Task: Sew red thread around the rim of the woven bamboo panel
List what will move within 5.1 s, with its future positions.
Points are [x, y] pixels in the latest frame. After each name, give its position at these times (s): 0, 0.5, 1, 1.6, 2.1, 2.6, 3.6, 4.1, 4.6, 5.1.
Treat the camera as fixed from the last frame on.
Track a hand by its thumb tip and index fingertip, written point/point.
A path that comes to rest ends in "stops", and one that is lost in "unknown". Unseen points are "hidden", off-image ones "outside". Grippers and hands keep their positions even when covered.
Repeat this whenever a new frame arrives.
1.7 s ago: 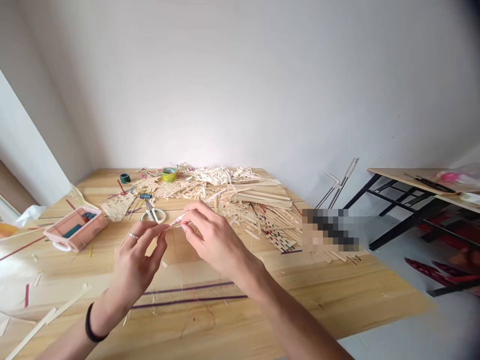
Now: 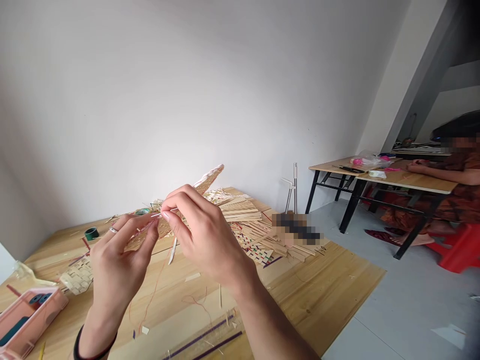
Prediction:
gourd-shaped woven bamboo panel: [201, 185] [157, 190] [164, 188] [164, 187] [163, 187] [165, 189] [169, 190] [162, 191] [163, 189] [169, 184]
needle with red thread: [159, 213] [150, 208] [145, 215] [146, 214] [144, 215] [145, 215] [145, 215] [143, 215] [141, 216] [146, 210]
left hand: [157, 224]/[157, 222] [137, 217]/[138, 217] [140, 218]/[138, 221] [139, 218]/[137, 221] [139, 219]/[135, 221] [139, 219]/[138, 221] [142, 220]/[140, 220] [137, 216]/[137, 218] [138, 217]/[137, 219] [142, 220]/[143, 217]
right hand: [167, 209]/[165, 222] [157, 209]/[155, 214] [149, 217]/[151, 221] [150, 217]/[152, 221] [147, 217]/[150, 221] [148, 217]/[150, 221] [146, 218]/[151, 225] [147, 219]/[151, 227] [141, 222]/[146, 224] [150, 213]/[153, 209]

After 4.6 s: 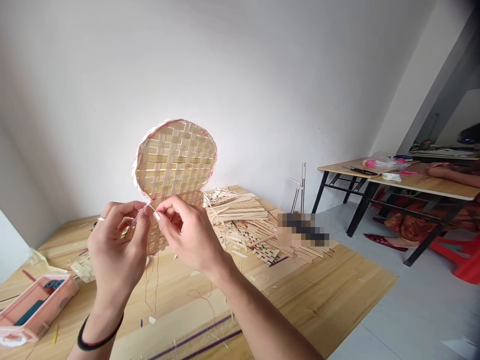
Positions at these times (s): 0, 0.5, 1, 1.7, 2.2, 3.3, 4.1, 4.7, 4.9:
gourd-shaped woven bamboo panel: [173, 184] [180, 179] [183, 190] [199, 214] [185, 227] [185, 219] [187, 220] [192, 223] [186, 217]
needle with red thread: [152, 209] [158, 204] [153, 205] [177, 221] [183, 193] [250, 47] [317, 40] outside [252, 46]
left hand: [149, 210]/[148, 212] [153, 214]/[154, 211] [157, 220]/[162, 219] [174, 234]/[180, 234] [175, 225]/[180, 228] [172, 225]/[173, 228] [173, 226]/[173, 229] [177, 229]/[181, 231] [169, 224]/[173, 225]
right hand: [153, 215]/[157, 218] [162, 207]/[164, 202] [168, 217]/[150, 210] [184, 230]/[178, 231] [197, 202]/[176, 179] [257, 44]/[236, 62] [330, 21]/[318, 57] outside/[285, 3] unknown

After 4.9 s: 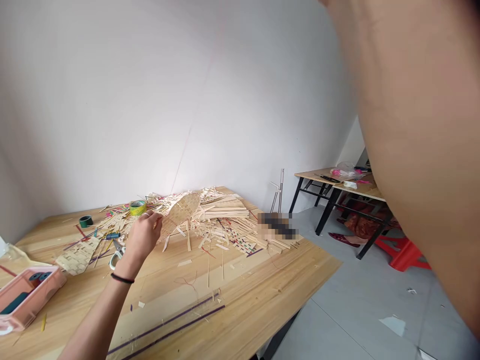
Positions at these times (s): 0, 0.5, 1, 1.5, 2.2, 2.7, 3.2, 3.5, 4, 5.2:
gourd-shaped woven bamboo panel: [178, 213] [163, 205] [179, 185] [180, 184] [179, 185] [179, 184] [179, 186] [177, 186] [178, 187] [168, 201]
needle with red thread: [241, 76] [159, 182] [158, 199] [162, 197] [169, 196] [165, 199] [160, 201] [158, 201] [156, 201] [177, 192]
left hand: [162, 219]/[165, 220] [148, 205]/[148, 210] [163, 204]/[155, 197] [169, 205]/[157, 196] [162, 205]/[154, 196] [165, 206]/[158, 197] [161, 204]/[155, 203] [162, 204]/[156, 204] [156, 205]/[155, 205] [148, 205]/[148, 202]

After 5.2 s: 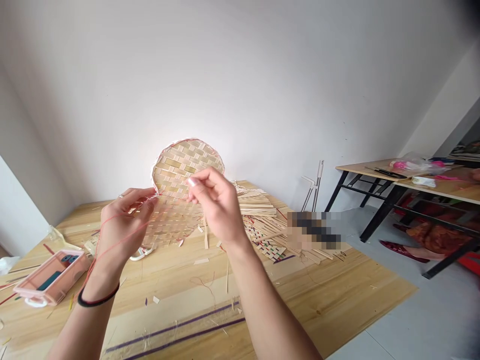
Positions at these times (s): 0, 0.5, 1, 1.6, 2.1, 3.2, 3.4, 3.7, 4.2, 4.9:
gourd-shaped woven bamboo panel: [180, 194] [154, 196] [153, 193] [177, 172] [181, 170] [176, 169] [177, 169] [177, 168] [185, 174] [186, 174]
needle with red thread: [187, 183] [234, 173] [321, 155] [146, 204] [149, 203] [145, 201] [145, 201] [145, 197] [145, 200] [151, 195]
left hand: [157, 198]/[159, 195] [133, 198]/[140, 196] [132, 196]/[138, 195] [145, 195]/[147, 195] [148, 196]/[147, 194] [144, 196]/[146, 198] [143, 196]/[145, 197] [145, 196]/[147, 194] [145, 195]/[144, 194] [143, 200]/[151, 198]

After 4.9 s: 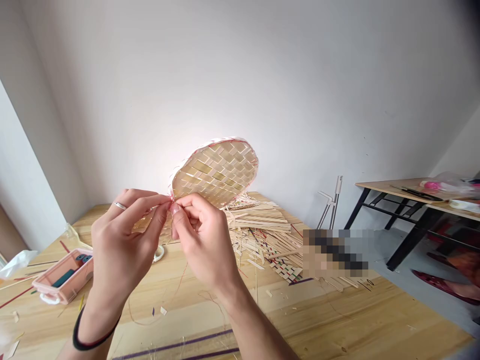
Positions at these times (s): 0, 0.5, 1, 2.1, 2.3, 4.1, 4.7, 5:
gourd-shaped woven bamboo panel: [208, 184] [203, 188] [198, 225] [210, 242] [210, 246] [213, 244] [213, 233] [209, 229]
needle with red thread: [173, 202] [181, 203] [201, 204] [206, 222] [219, 216] [191, 117] [193, 210] [194, 235]
left hand: [165, 206]/[172, 205] [171, 205]/[179, 201] [191, 222]/[193, 225] [196, 235]/[201, 239] [195, 237]/[202, 241] [202, 241]/[206, 246] [198, 234]/[206, 226] [195, 231]/[202, 226]
right hand: [170, 208]/[170, 218] [184, 203]/[183, 216] [204, 202]/[204, 202] [208, 228]/[206, 224] [226, 224]/[219, 220] [208, 71]/[199, 74] unknown

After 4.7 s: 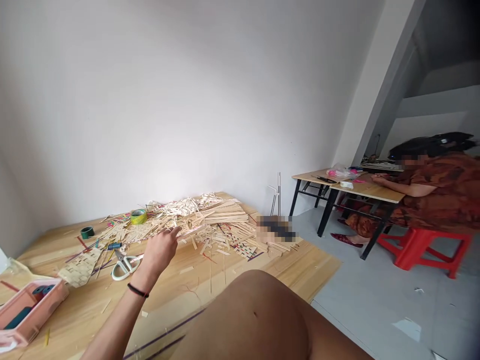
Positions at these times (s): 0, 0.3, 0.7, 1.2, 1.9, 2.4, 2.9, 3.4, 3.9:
gourd-shaped woven bamboo panel: [186, 235] [182, 232] [171, 224] [165, 222] [166, 197] [171, 193] stops
needle with red thread: [165, 215] [168, 236] [171, 259] [168, 228] [158, 209] [154, 214] [154, 212] [157, 210] [158, 210]
left hand: [173, 238]/[180, 230] [170, 236]/[176, 230] [160, 222]/[161, 219] [155, 222]/[157, 220] [153, 212]/[153, 211] [159, 211]/[156, 205] [156, 212]/[156, 211] [158, 211]/[159, 212] [156, 211]/[153, 210]

